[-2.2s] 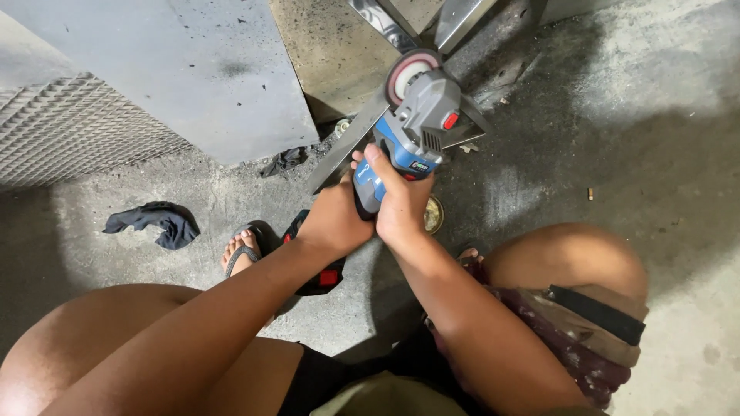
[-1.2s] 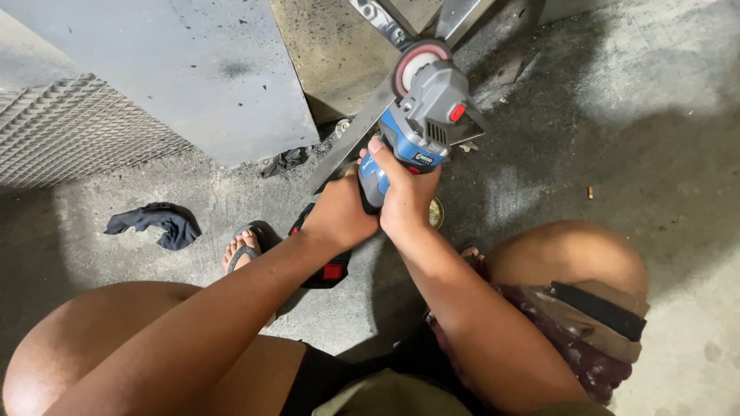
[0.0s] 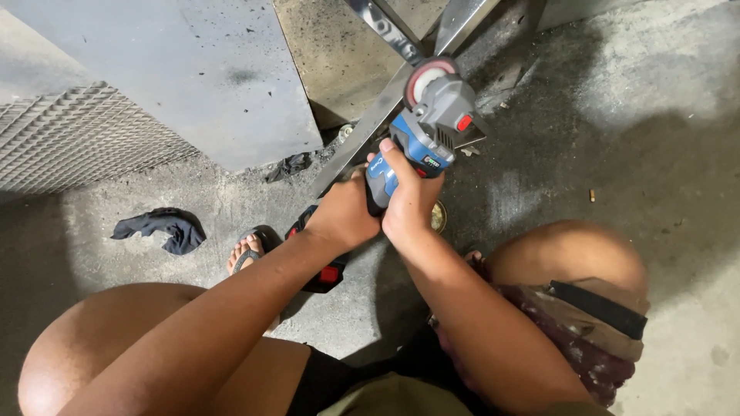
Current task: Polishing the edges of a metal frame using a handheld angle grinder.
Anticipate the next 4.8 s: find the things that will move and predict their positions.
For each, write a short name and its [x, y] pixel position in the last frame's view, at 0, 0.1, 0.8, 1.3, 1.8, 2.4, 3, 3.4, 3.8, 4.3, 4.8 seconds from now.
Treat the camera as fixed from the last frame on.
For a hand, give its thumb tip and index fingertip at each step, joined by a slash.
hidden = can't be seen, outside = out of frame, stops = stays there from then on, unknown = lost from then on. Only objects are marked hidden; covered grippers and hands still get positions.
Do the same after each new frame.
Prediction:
left hand: [389, 211]/[368, 178] [387, 211]/[367, 179] [382, 211]/[362, 178] [380, 214]/[358, 183] [379, 210]/[357, 178] [379, 210]/[357, 175] [376, 214]/[356, 177] [374, 214]/[357, 181] [385, 214]/[361, 182] [387, 212]/[359, 177] [328, 206]/[310, 178]
right hand: [384, 138]/[407, 134] [391, 140]/[410, 138] [389, 138]/[413, 134] [385, 138]/[409, 133] [391, 137]/[413, 134] [391, 136]/[414, 134] [387, 141]/[412, 134] [384, 138]/[414, 130] [393, 138]/[420, 134] [389, 136]/[419, 128] [394, 131]/[424, 126]

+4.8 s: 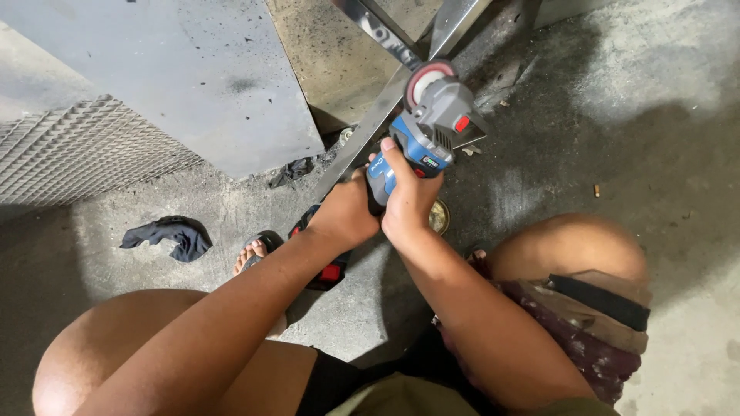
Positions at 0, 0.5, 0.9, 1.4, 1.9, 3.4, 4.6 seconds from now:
blue and gray cordless angle grinder: [399, 156] [398, 154] [395, 153] [390, 156] [381, 155] [369, 155] [405, 170]
left hand: [330, 212]/[312, 186] [331, 223]/[312, 196] [356, 216]/[331, 184] [391, 209]/[354, 170] [390, 214]/[354, 175] [397, 213]/[357, 184] [400, 227]/[370, 194]
right hand: [388, 137]/[419, 131] [381, 134]/[416, 124] [370, 132]/[412, 116] [361, 141]/[404, 123] [339, 149]/[382, 117] [320, 154]/[372, 108] [380, 154]/[416, 146]

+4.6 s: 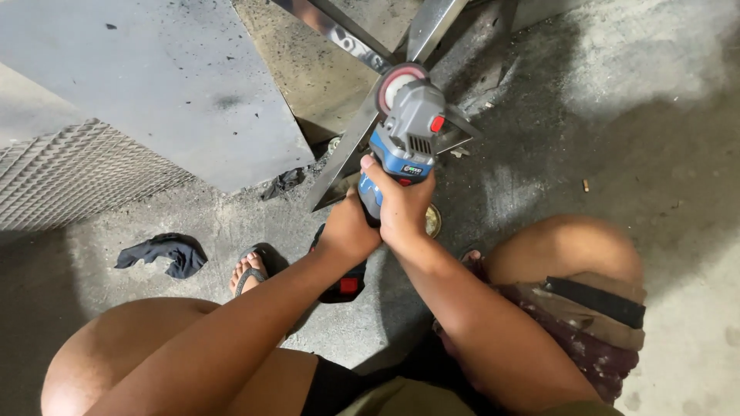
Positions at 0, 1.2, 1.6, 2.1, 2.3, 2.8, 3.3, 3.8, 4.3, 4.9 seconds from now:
right hand: [364, 154]/[400, 145] [369, 145]/[404, 139] [375, 147]/[404, 142] [382, 144]/[404, 144] [396, 149]/[412, 153] [383, 151]/[408, 146] [379, 151]/[406, 148] [377, 151]/[404, 148] [378, 152]/[406, 150] [383, 155]/[413, 155]

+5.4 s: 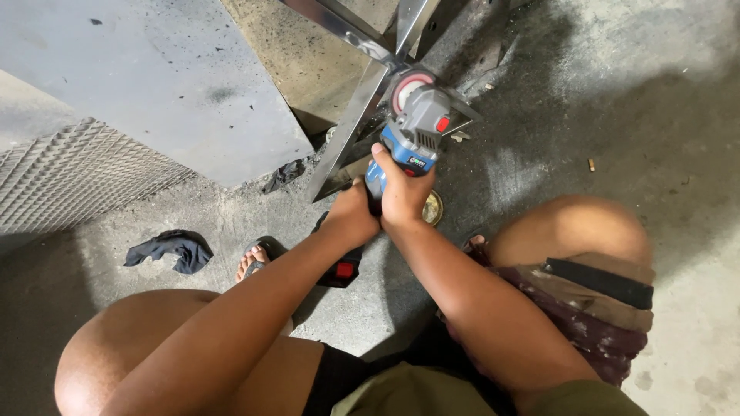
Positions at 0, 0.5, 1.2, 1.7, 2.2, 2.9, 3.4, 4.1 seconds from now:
blue and gray cordless angle grinder: [395, 159] [396, 160] [398, 156] [401, 154] [409, 155] [442, 167] [401, 174] [399, 171]
left hand: [383, 216]/[363, 189] [382, 214]/[363, 190] [384, 209]/[365, 183] [387, 205]/[366, 179] [395, 207]/[371, 186] [428, 225]/[400, 194] [413, 236]/[380, 202] [411, 209]/[376, 188]
right hand: [380, 143]/[409, 143] [378, 144]/[407, 143] [385, 134]/[411, 133] [389, 133]/[414, 132] [397, 135]/[419, 135] [429, 148]/[454, 147] [379, 157]/[401, 151] [366, 159]/[397, 145]

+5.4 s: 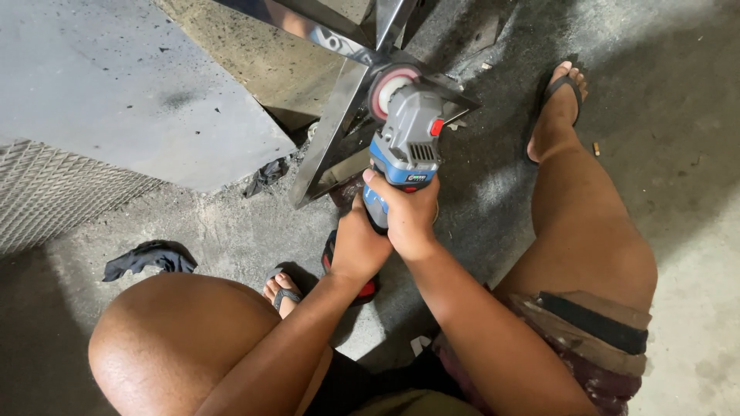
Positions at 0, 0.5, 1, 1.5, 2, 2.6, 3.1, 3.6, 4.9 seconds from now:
right hand: [357, 169]/[392, 152] [357, 169]/[390, 146] [365, 162]/[403, 149] [372, 149]/[421, 144] [359, 150]/[415, 140] [356, 154]/[410, 141] [358, 153]/[412, 142] [368, 158]/[415, 149] [367, 164]/[425, 154]

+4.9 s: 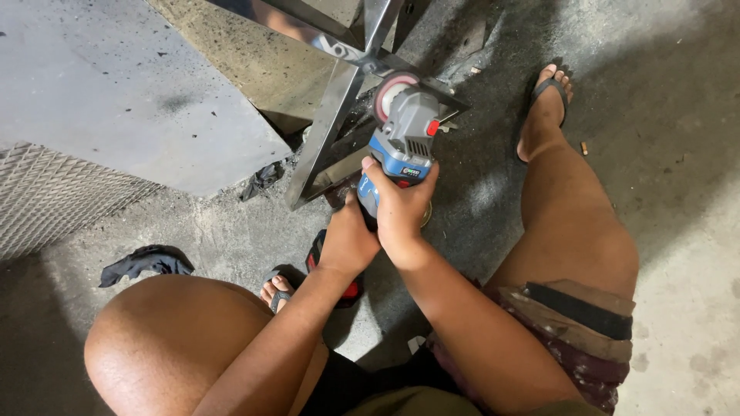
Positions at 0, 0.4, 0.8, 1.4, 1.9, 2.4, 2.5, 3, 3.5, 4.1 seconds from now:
right hand: [362, 163]/[419, 153] [356, 166]/[407, 147] [363, 160]/[414, 153] [351, 160]/[409, 149] [366, 156]/[412, 155] [361, 146]/[410, 140] [367, 144]/[412, 141] [347, 157]/[406, 136] [345, 158]/[402, 140] [349, 155]/[411, 141]

